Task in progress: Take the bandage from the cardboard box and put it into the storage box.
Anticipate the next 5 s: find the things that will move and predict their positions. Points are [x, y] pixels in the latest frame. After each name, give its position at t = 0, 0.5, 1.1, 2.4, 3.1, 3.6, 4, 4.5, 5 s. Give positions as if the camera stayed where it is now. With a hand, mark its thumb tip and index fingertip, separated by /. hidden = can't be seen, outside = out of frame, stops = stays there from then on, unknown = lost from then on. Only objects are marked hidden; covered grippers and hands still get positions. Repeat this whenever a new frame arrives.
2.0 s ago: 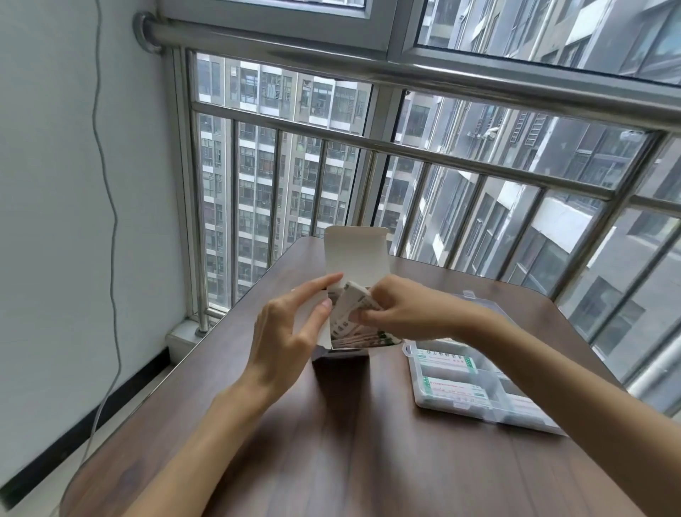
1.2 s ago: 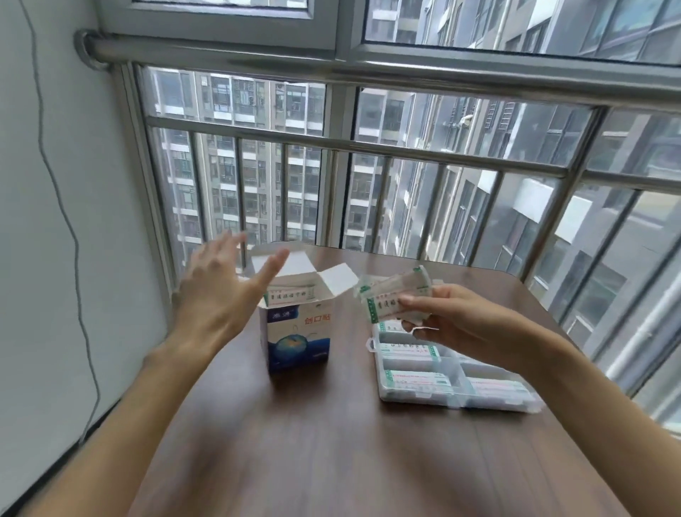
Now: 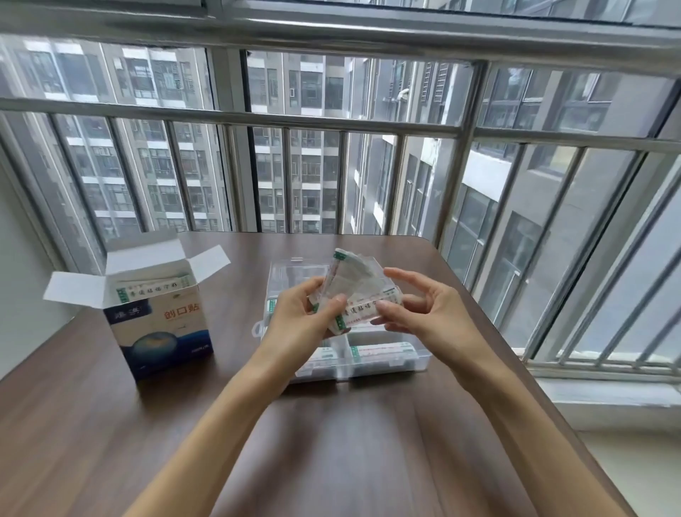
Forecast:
bunch of white and green bandages: [356, 288] [328, 282] [356, 288] [316, 276] [310, 274] [317, 279] [345, 285] [345, 288] [374, 298]
white and green bandage: hidden hidden [366, 317] [379, 283] [375, 345] [378, 351] stops
white and green bandage: hidden hidden hidden hidden hidden hidden hidden [319, 286] [291, 333]
left hand: [346, 295]/[353, 281] [329, 287]/[334, 276] [350, 294]/[361, 288] [318, 294]/[326, 283] [313, 291]/[323, 279] [318, 296]/[327, 285] [348, 304]/[356, 298] [335, 288]/[346, 292] [295, 345]/[298, 328]
right hand: [377, 304]/[379, 270] [377, 344]/[379, 340] [378, 301]/[384, 299] [386, 293]/[372, 292] [391, 328]/[406, 345] [368, 344]/[381, 334] [356, 269]/[355, 288] [357, 290]/[351, 288] [379, 287]/[374, 288]

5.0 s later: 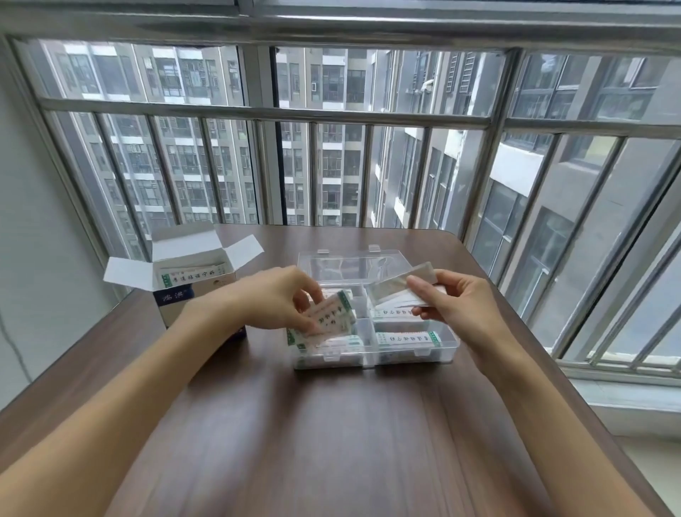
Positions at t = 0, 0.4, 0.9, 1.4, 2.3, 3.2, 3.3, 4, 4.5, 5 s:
bunch of white and green bandages: [402, 288] [408, 287] [406, 287] [376, 298] [390, 289] [405, 343] [408, 340] [412, 342] hidden hidden
white and green bandage: [322, 319] [336, 336] [338, 345] [338, 345] [338, 345] hidden hidden hidden [327, 342] [325, 347]
left hand: [324, 332]/[327, 316] [332, 338]/[337, 325] [320, 339]/[336, 329] [362, 269]/[373, 306] [388, 285]/[390, 275] [403, 343]/[403, 326] [403, 345]/[403, 324] [401, 346]/[401, 332] [303, 326]/[303, 325] [315, 323]/[310, 328]
right hand: [407, 278]/[402, 278] [412, 277]/[407, 277] [411, 278]/[406, 276] [387, 297]/[380, 286] [403, 287]/[392, 276] [422, 332]/[411, 332] [420, 329]/[413, 324] [425, 335]/[448, 339] [342, 328]/[356, 322] [341, 337]/[369, 328]

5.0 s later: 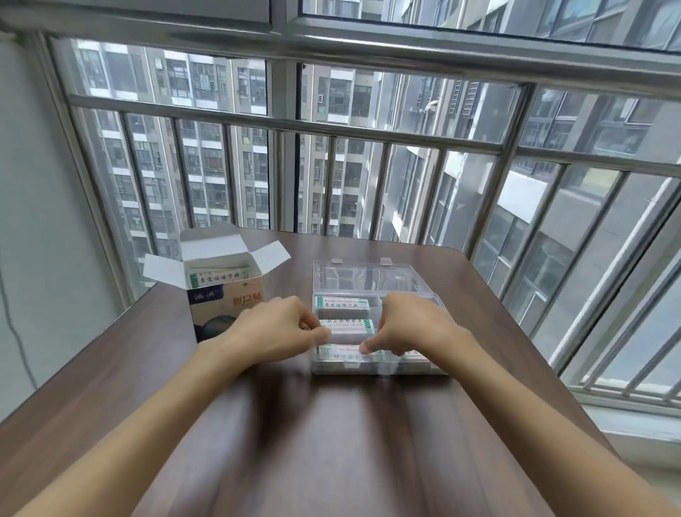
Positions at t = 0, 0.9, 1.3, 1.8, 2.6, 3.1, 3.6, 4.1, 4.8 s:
blue and cream cardboard bandage box: [225, 301] [225, 301] [225, 301] [225, 301] [211, 293] [205, 294] [213, 309] stops
bunch of white and green bandages: hidden hidden hidden hidden hidden hidden [203, 289] [259, 262] [339, 275]
left hand: [335, 330]/[329, 334] [328, 342]/[333, 343] [322, 322]/[326, 327] [186, 248]/[136, 208] [179, 271]/[183, 267] [167, 264]/[175, 265] [162, 262]/[179, 269] [130, 232]/[101, 221] [352, 284]/[353, 287]
right hand: [359, 345]/[387, 338] [361, 345]/[378, 343] [429, 332]/[438, 335] [310, 286]/[309, 270] [224, 313]/[227, 311] [197, 329]/[219, 331] [192, 282]/[218, 302] [271, 249]/[260, 268] [366, 284]/[359, 274]

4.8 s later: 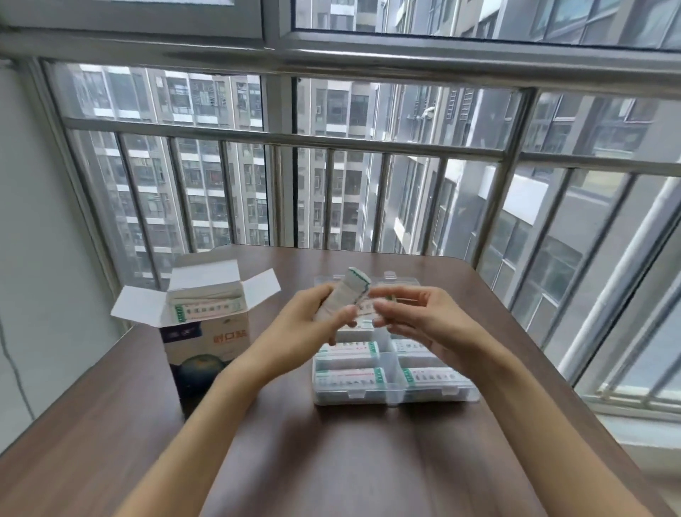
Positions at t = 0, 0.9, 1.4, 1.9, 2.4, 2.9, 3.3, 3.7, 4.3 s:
bunch of white and green bandages: [344, 297] [327, 312] [318, 306] [297, 293] [317, 307] [338, 319] [345, 328] [347, 320] [318, 302]
white and green bandage: hidden hidden [372, 313] [349, 331] [345, 350] hidden hidden hidden hidden
white and green bandage: hidden hidden hidden hidden hidden [360, 330] [371, 338] [373, 322] [355, 337]
left hand: [358, 307]/[359, 310] [335, 317]/[342, 310] [315, 305]/[330, 303] [295, 291]/[310, 289] [319, 308]/[331, 304] [341, 318]/[357, 324] [359, 332]/[362, 320] [350, 316]/[361, 314] [309, 302]/[325, 307]
right hand: [372, 307]/[365, 296] [342, 293]/[347, 300] [379, 300]/[379, 303] [352, 334]/[346, 319] [343, 342]/[344, 332] [360, 323]/[365, 319] [366, 329]/[364, 322] [362, 304]/[377, 291] [355, 334]/[350, 319]

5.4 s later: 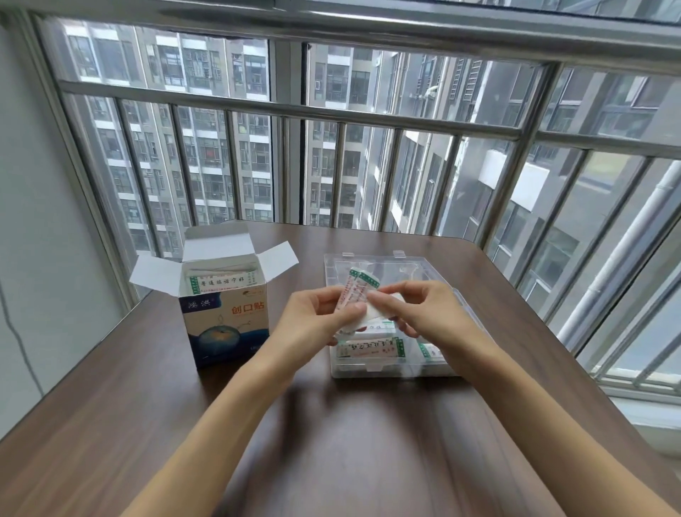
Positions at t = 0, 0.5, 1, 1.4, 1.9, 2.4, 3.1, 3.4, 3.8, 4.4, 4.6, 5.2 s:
bunch of white and green bandages: [358, 297] [320, 273] [347, 285] [357, 293] [363, 302] [364, 326] stops
left hand: [365, 300]/[374, 289] [320, 269]/[330, 263] [349, 287]/[354, 279] [352, 291]/[356, 281] [354, 282]/[357, 285] [348, 313]/[355, 315] [352, 305]/[356, 301] [360, 340]/[362, 334] [358, 343]/[354, 343] [354, 349]/[353, 350] [349, 330]/[349, 336] [192, 270]/[193, 253]
right hand: [365, 292]/[368, 296] [390, 293]/[378, 278] [383, 266]/[365, 266] [376, 287]/[374, 266] [370, 295]/[365, 283] [368, 317]/[364, 315] [381, 313]/[403, 316] [379, 350]/[381, 343] [372, 345]/[379, 340] [393, 349]/[413, 352] [389, 311]/[407, 326] [268, 292]/[264, 293]

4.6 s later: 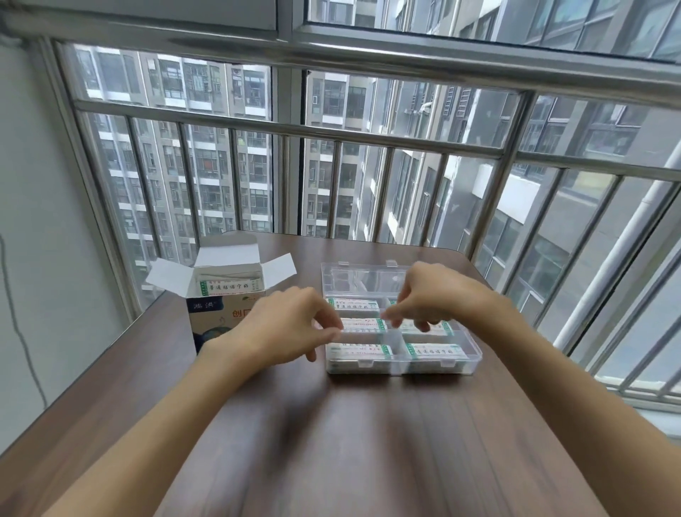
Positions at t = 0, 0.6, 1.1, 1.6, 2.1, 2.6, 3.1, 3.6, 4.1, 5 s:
blue and cream cardboard bandage box: [227, 307] [232, 316] [250, 316] [241, 309] [248, 309] [262, 302] [262, 302] [262, 302] [262, 302] [254, 296]
white and green bandage: hidden [220, 286] [220, 286] [234, 315] [253, 286] [355, 303] [354, 347] [362, 350] [361, 350] hidden
left hand: [343, 329]/[343, 335] [203, 274]/[204, 259] [214, 291]/[229, 260] [215, 301]/[222, 262] [215, 278]/[223, 250] [291, 262]/[297, 246] [348, 335]/[351, 329] [336, 337]/[350, 341] [224, 256]/[186, 249] [247, 272]/[246, 272]
right hand: [379, 312]/[395, 325] [271, 295]/[267, 295] [275, 282]/[272, 289] [263, 313]/[260, 314] [275, 289]/[273, 282] [371, 306]/[363, 301] [358, 345]/[355, 339] [366, 344]/[371, 337] [290, 295]/[282, 259] [278, 315]/[257, 310]

